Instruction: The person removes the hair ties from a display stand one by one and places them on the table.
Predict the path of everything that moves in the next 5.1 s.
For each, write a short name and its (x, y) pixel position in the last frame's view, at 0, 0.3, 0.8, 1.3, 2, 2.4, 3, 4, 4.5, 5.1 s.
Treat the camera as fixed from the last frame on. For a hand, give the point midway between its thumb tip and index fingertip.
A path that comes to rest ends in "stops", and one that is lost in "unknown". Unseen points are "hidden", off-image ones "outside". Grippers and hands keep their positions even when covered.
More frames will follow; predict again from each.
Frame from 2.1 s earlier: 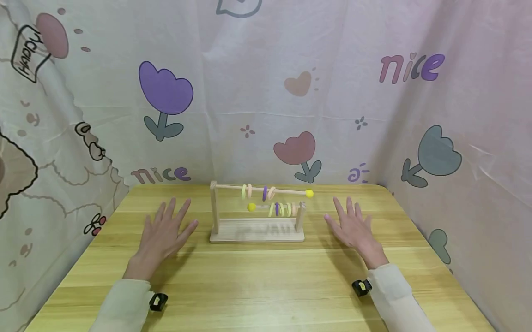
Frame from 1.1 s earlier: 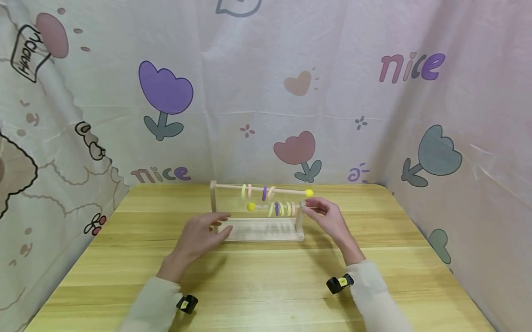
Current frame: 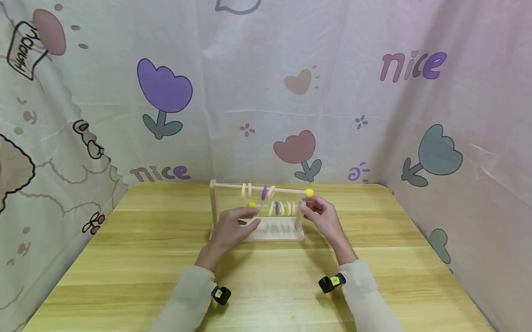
pale yellow hair tie: (271, 208) (271, 208) (273, 209) (274, 209) (273, 208) (267, 208) (260, 207) (254, 205) stops
left hand: (254, 219) (260, 218) (266, 217) (270, 216) (266, 214) (260, 213) (253, 213) (247, 210) (244, 211) (242, 210)

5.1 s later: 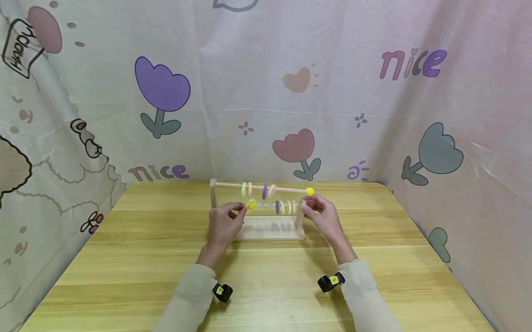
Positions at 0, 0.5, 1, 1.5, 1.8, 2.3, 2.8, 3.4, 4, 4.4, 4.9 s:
pale yellow hair tie: (250, 204) (250, 202) (248, 202) (246, 206) (245, 208) (246, 211) (245, 216) (230, 225) (212, 230) (200, 234) (186, 240)
left hand: (241, 209) (241, 208) (239, 209) (236, 212) (234, 213) (235, 216) (234, 222) (218, 230) (199, 237) (186, 240) (172, 246)

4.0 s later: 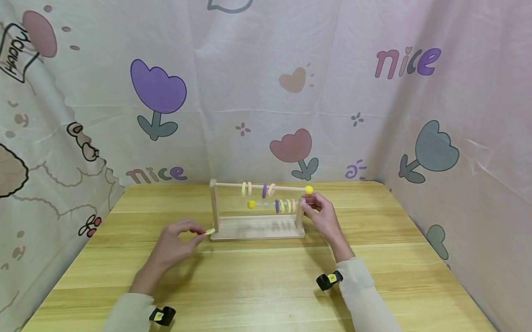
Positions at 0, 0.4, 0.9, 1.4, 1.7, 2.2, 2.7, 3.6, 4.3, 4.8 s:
pale yellow hair tie: (209, 231) (197, 235) (183, 241) (173, 246) (169, 251) (167, 254) (165, 256) hidden (162, 256) (162, 256)
left hand: (197, 238) (184, 242) (170, 248) (161, 254) (157, 260) (156, 264) (154, 266) (195, 248) (225, 244) (241, 238)

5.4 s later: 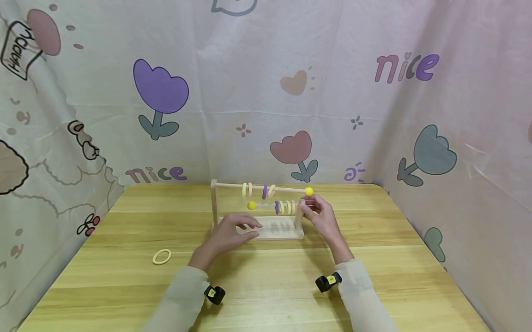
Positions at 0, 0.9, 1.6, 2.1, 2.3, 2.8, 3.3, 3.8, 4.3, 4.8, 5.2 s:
purple hair tie: (277, 207) (277, 207) (277, 207) (277, 207) (278, 207) (272, 206) (266, 206) (260, 206) (255, 205) (252, 205) (250, 204)
left hand: (255, 234) (267, 223) (271, 215) (274, 212) (274, 211) (268, 211) (261, 212) (255, 211) (249, 210) (243, 209) (243, 208)

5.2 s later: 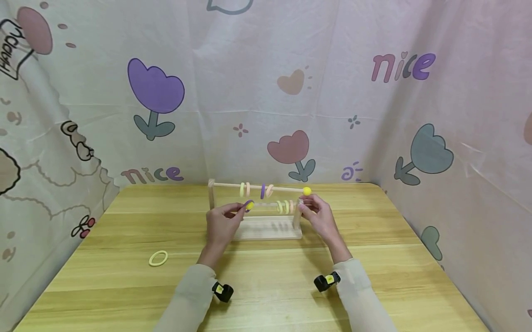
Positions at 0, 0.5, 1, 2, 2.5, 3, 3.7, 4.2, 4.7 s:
purple hair tie: (248, 204) (246, 204) (244, 205) (241, 208) (238, 210) (234, 211) (226, 216) (221, 224) (212, 229)
left hand: (240, 209) (238, 210) (236, 210) (232, 213) (229, 214) (225, 217) (219, 225) (212, 232) (204, 238)

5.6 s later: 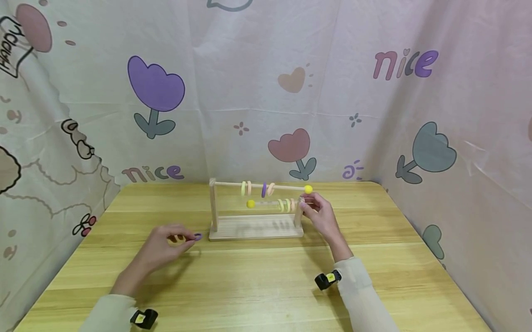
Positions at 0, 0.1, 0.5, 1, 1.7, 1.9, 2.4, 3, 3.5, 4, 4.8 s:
purple hair tie: (197, 237) (195, 238) (192, 242) (187, 250) (182, 253) (180, 254) stops
left hand: (187, 245) (186, 246) (181, 249) (178, 258) (173, 263) (173, 265) (172, 266) (175, 263) (189, 250) (217, 243) (243, 230)

